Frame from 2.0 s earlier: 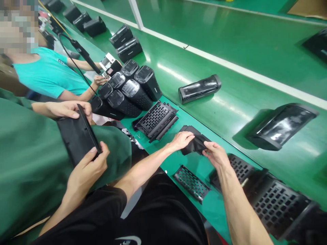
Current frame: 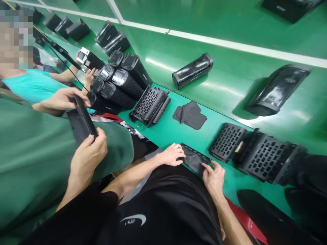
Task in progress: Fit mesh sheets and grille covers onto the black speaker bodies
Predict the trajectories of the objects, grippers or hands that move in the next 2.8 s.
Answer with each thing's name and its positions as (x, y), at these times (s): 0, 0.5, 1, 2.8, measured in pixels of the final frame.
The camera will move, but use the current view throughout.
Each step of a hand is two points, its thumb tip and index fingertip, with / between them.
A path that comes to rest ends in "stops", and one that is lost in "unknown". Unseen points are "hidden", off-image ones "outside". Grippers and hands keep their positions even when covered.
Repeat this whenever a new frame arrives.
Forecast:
black mesh sheet: (194, 161) (192, 161) (202, 167) (211, 166)
black perforated grille cover: (195, 157) (192, 160) (203, 164) (212, 165)
left hand: (182, 164)/(184, 161) (185, 148)/(184, 146) (100, 138)/(111, 141) (98, 150)/(104, 127)
right hand: (205, 170)/(201, 166) (205, 160)/(210, 161) (222, 166)/(228, 163) (233, 168)/(238, 167)

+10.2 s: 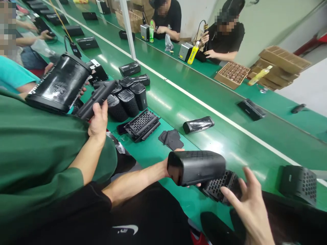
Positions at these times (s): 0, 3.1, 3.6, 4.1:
black speaker body: (197, 167) hidden (264, 154) (264, 154)
black perforated grille cover: hidden (200, 163) (168, 166) (169, 166)
left hand: (95, 97)/(104, 98) (202, 171)/(195, 150) (95, 86)/(119, 92) unknown

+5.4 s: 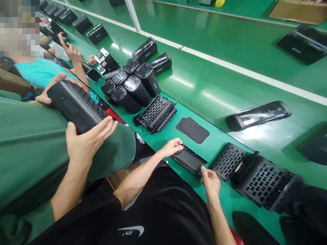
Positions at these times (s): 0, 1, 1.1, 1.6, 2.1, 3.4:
black perforated grille cover: (190, 161) (232, 201) (232, 201) (230, 197) (225, 191) (227, 185)
black mesh sheet: (189, 162) (229, 199) (228, 199) (227, 196) (222, 189) (223, 183)
left hand: (75, 121)/(110, 118) (94, 130)/(117, 128) (100, 134)/(108, 142) (88, 134)/(113, 131) (208, 170)/(212, 161) (207, 175)/(217, 164)
right hand: (205, 166)/(206, 172) (247, 200)/(242, 205) (248, 201)/(244, 206) (247, 203)/(246, 203) (243, 207)/(248, 203) (231, 198)/(238, 195)

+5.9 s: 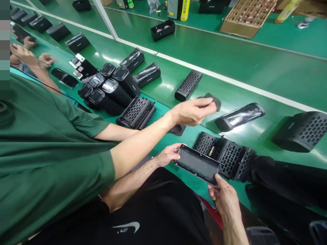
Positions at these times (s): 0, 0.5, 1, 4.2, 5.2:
black perforated grille cover: (198, 165) (199, 164) (199, 157) hidden (205, 152)
black mesh sheet: (198, 165) (199, 165) (199, 158) hidden hidden
black speaker body: hidden hidden hidden (206, 139) (196, 156)
right hand: (214, 173)/(216, 183) (218, 173)/(215, 178) (221, 164)/(216, 162) unknown

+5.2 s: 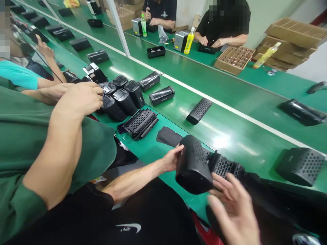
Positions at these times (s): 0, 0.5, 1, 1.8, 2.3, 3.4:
black perforated grille cover: (202, 161) hidden hidden (183, 199) (187, 192) (249, 126)
black speaker body: (194, 165) (198, 182) (190, 194) (187, 190) (190, 188) (245, 128)
right hand: (209, 189)/(226, 170) (215, 192)/(215, 178) (200, 217)/(211, 196) (201, 199)/(204, 189) (203, 194)/(203, 187) (246, 131)/(249, 134)

